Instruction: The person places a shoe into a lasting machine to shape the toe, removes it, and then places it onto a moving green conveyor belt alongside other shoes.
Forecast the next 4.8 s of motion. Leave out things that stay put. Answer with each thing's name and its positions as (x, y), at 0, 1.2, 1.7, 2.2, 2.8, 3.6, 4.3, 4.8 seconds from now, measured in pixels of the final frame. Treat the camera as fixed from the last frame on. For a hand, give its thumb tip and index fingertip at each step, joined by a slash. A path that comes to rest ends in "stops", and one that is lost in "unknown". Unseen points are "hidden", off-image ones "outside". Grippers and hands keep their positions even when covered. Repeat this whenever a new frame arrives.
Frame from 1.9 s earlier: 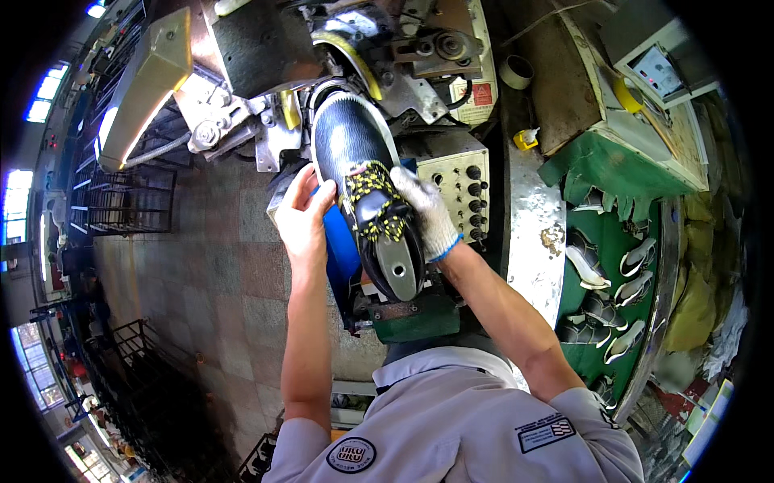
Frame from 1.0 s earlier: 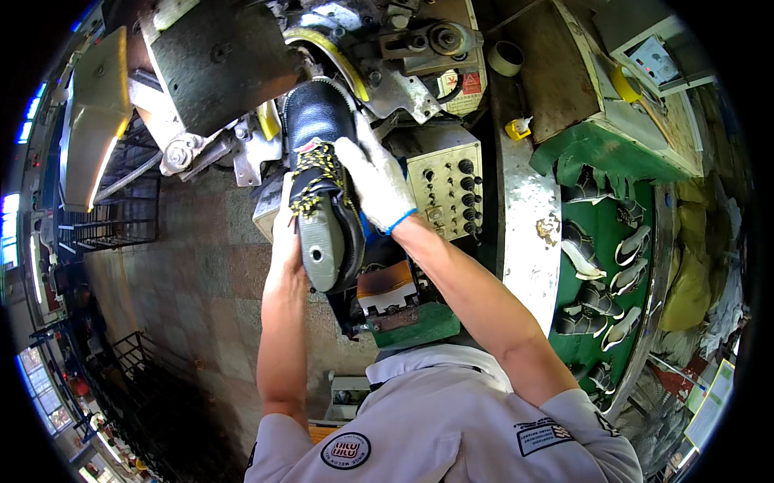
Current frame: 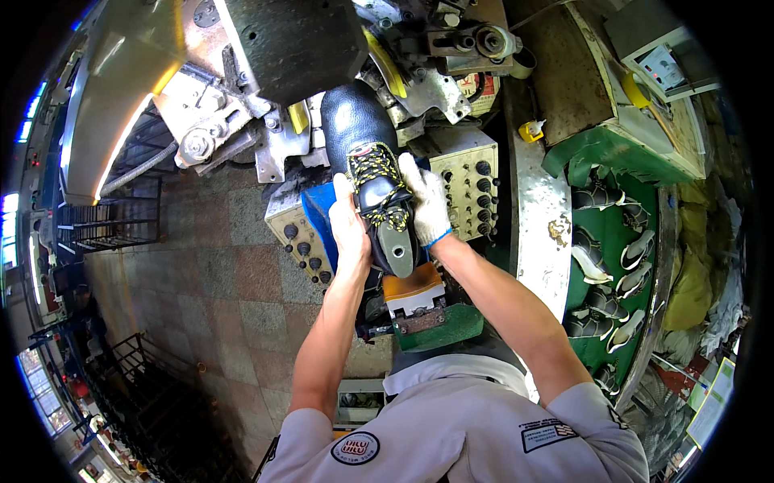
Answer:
black shoe with yellow laces: (373, 179) (385, 206) stops
black shoe with yellow laces: hidden (327, 319) (561, 344) (559, 410) (569, 400) hidden hidden hidden
black shoe with yellow laces: hidden hidden (598, 412) (598, 412) (604, 415) (492, 286) (374, 178) (371, 178)
left hand: (336, 180)/(372, 175) (334, 379)/(333, 340) (593, 326)/(588, 316) (573, 378)/(570, 368) (554, 355)/(546, 349) (427, 227)/(424, 215) (339, 189)/(371, 180) (333, 180)/(372, 172)
right hand: (406, 158)/(389, 180) (523, 316)/(499, 266) (611, 353)/(612, 325) (586, 402)/(578, 409) (597, 422)/(595, 413) (519, 265)/(491, 251) (398, 152)/(386, 150) (395, 151)/(384, 154)

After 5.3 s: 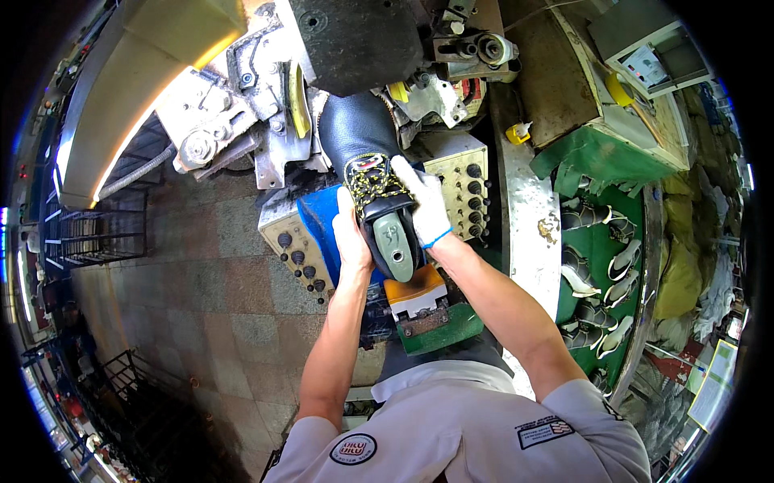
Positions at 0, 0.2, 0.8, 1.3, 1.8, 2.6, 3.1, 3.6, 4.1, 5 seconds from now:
black shoe with yellow laces: hidden hidden (372, 303) (371, 300) (528, 348) (575, 418) (573, 410) hidden hidden hidden
black shoe with yellow laces: (373, 184) (375, 185) (375, 208) (375, 208) (375, 208) hidden hidden hidden hidden hidden
black shoe with yellow laces: (583, 336) (583, 336) (583, 336) (583, 336) (583, 336) (583, 336) (576, 350) (572, 297) (409, 213) (372, 181)
left hand: (337, 192)/(373, 182) (341, 193)/(377, 183) (405, 294)/(387, 277) (376, 323)/(371, 310) (475, 341)/(472, 333) (579, 357)/(569, 352) (549, 332)/(542, 327) (539, 255)/(532, 242) (342, 201)/(321, 179) (338, 188)/(367, 181)
right hand: (398, 163)/(384, 175) (398, 159)/(387, 175) (531, 231)/(514, 221) (527, 251)/(515, 230) (571, 307)/(543, 295) (601, 399)/(591, 400) (572, 344)/(568, 341) (572, 288)/(552, 275) (432, 191)/(416, 173) (398, 159)/(384, 161)

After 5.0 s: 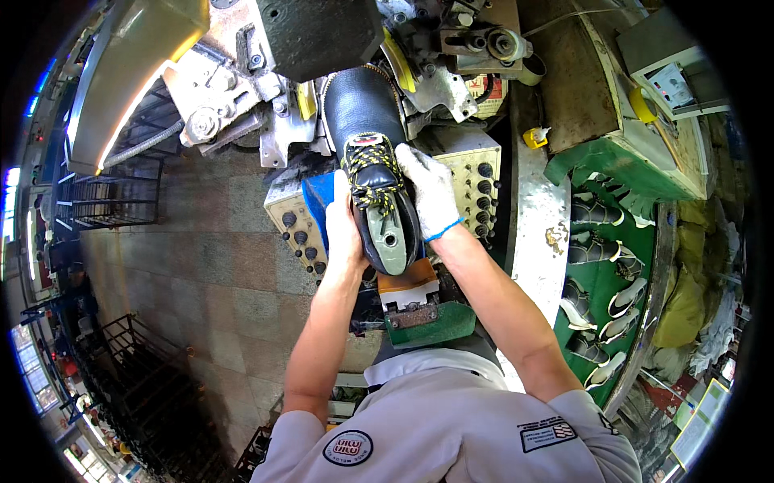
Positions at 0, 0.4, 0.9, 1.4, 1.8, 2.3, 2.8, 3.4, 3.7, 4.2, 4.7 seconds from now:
black shoe with yellow laces: hidden hidden hidden (364, 264) (347, 305) (477, 398) (538, 411) (523, 400) (512, 388) (514, 385) (516, 408)
black shoe with yellow laces: (370, 169) (370, 171) (370, 175) (374, 198) (374, 198) (374, 198) (374, 198) (374, 198) hidden hidden hidden
left hand: (339, 174)/(370, 169) (341, 178)/(372, 176) (342, 190)/(367, 187) (387, 258)/(363, 258) (372, 309)/(330, 297) (421, 349)/(436, 316) (564, 345)/(566, 361) (513, 343)/(508, 318) (473, 320)/(460, 325) (480, 302)/(477, 295) (479, 357)/(489, 350)
right hand: (402, 149)/(389, 151) (400, 155)/(387, 164) (410, 156)/(398, 172) (528, 236)/(520, 221) (495, 296)/(501, 257) (484, 357)/(458, 325) (545, 387)/(524, 346) (513, 410)/(520, 328) (505, 391)/(517, 329) (513, 369)/(496, 332) (514, 390)/(479, 355)

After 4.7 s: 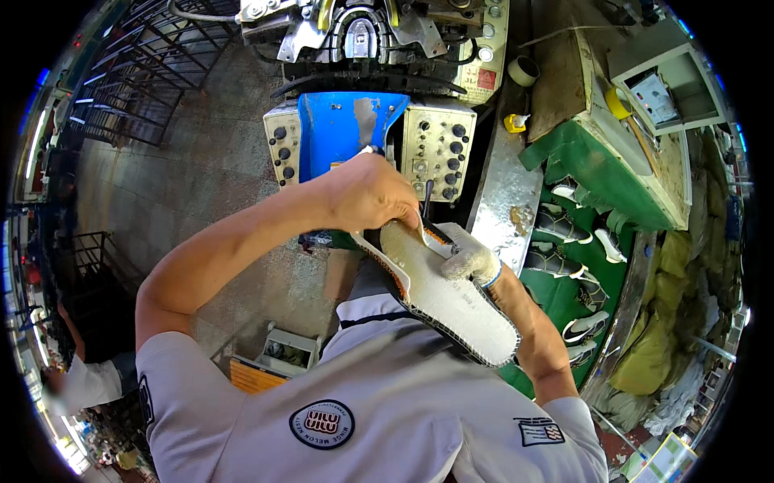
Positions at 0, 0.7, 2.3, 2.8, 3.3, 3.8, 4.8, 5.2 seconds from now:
black shoe with yellow laces: (438, 290) (431, 314) (480, 253) (509, 259) (508, 266) stops
black shoe with yellow laces: (536, 368) (536, 368) (536, 368) (536, 368) (536, 368) (532, 375) (357, 103) (350, 81)
left hand: (403, 219)/(413, 215) (411, 257)/(407, 255) (461, 179)/(444, 187) (512, 160)/(497, 169) (469, 243)/(460, 244) (479, 271)/(471, 270) (321, 80)/(316, 74) (321, 79)/(343, 89)
right hand: (438, 274)/(407, 239) (422, 303)/(392, 269) (498, 255)/(510, 209) (518, 250)/(529, 230) (531, 309)/(536, 323) (529, 373)/(531, 373) (388, 90)/(381, 88) (371, 72)/(369, 70)

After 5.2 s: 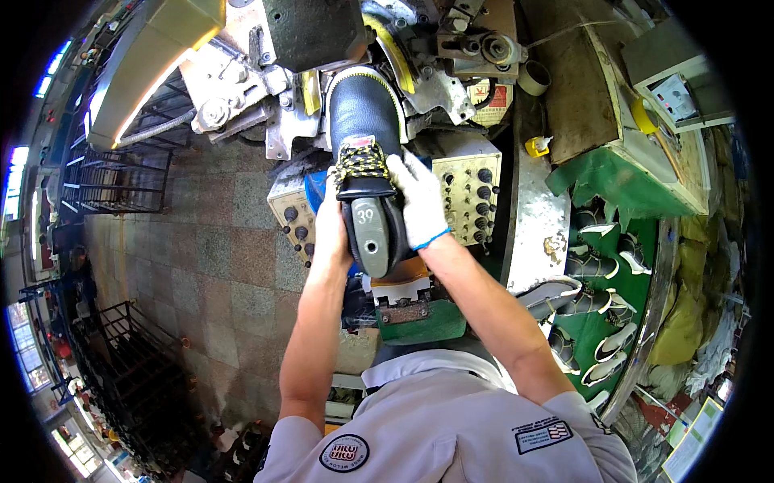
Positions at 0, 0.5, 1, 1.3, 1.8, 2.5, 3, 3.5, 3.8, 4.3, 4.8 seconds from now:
black shoe with yellow laces: (366, 171) (371, 168) (371, 169) (367, 166) hidden hidden hidden (341, 169) (352, 261) stops
black shoe with yellow laces: (566, 440) (566, 440) (566, 440) (566, 440) (566, 440) (556, 449) (584, 444) (551, 324) (463, 264) (383, 183) (368, 167)
left hand: (330, 173)/(358, 173) (333, 165)/(367, 167) (349, 175)/(368, 167) (328, 167)/(352, 163) (395, 217)/(363, 185) (538, 315)/(533, 295) (417, 176)/(374, 154) (359, 184)/(337, 165) (361, 239)/(358, 190) (330, 155)/(323, 137) (328, 156)/(368, 158)
right hand: (391, 159)/(384, 148) (394, 160)/(388, 150) (396, 154)/(383, 165) (392, 155)/(383, 161) (547, 346)/(544, 340) (555, 449)/(545, 454) (574, 458)/(584, 434) (575, 338)/(554, 303) (500, 256)/(470, 238) (416, 168)/(398, 147) (395, 155)/(389, 149)

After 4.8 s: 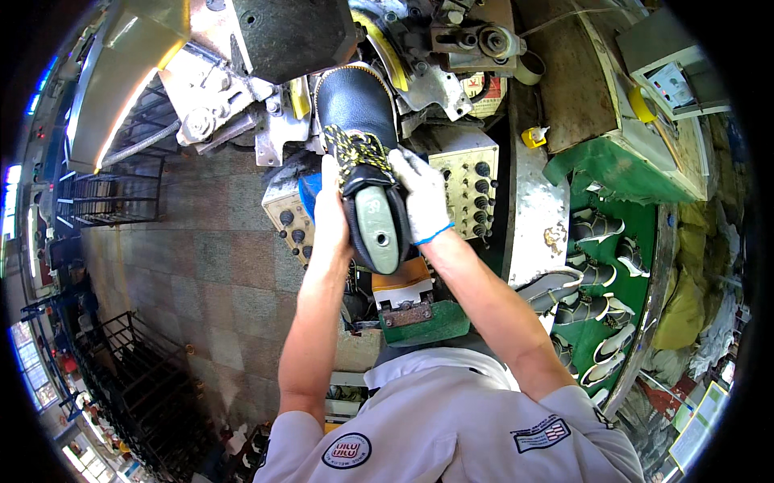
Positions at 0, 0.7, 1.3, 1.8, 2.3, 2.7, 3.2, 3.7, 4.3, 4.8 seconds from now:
black shoe with yellow laces: (353, 264) (353, 264) (353, 264) (352, 261) (341, 286) outside (491, 405) (564, 408) (596, 412) (598, 408)
black shoe with yellow laces: (365, 169) (363, 176) (365, 193) stops
left hand: (323, 159)/(365, 159) (331, 169)/(361, 165) (364, 287)/(341, 278) (373, 260)/(335, 245) (357, 274)/(319, 254) (284, 480)/(236, 402) (487, 384)/(479, 341) (559, 351)/(562, 328) (598, 362)/(595, 330) (589, 348)/(591, 328)
right hand: (393, 155)/(386, 148) (395, 158)/(385, 169) (546, 244)/(539, 230) (512, 270)/(514, 256) (547, 279)/(546, 265) (468, 376)/(430, 318) (515, 355)/(479, 356) (563, 401)/(537, 345) (564, 403)/(554, 351) (573, 407)/(571, 346)

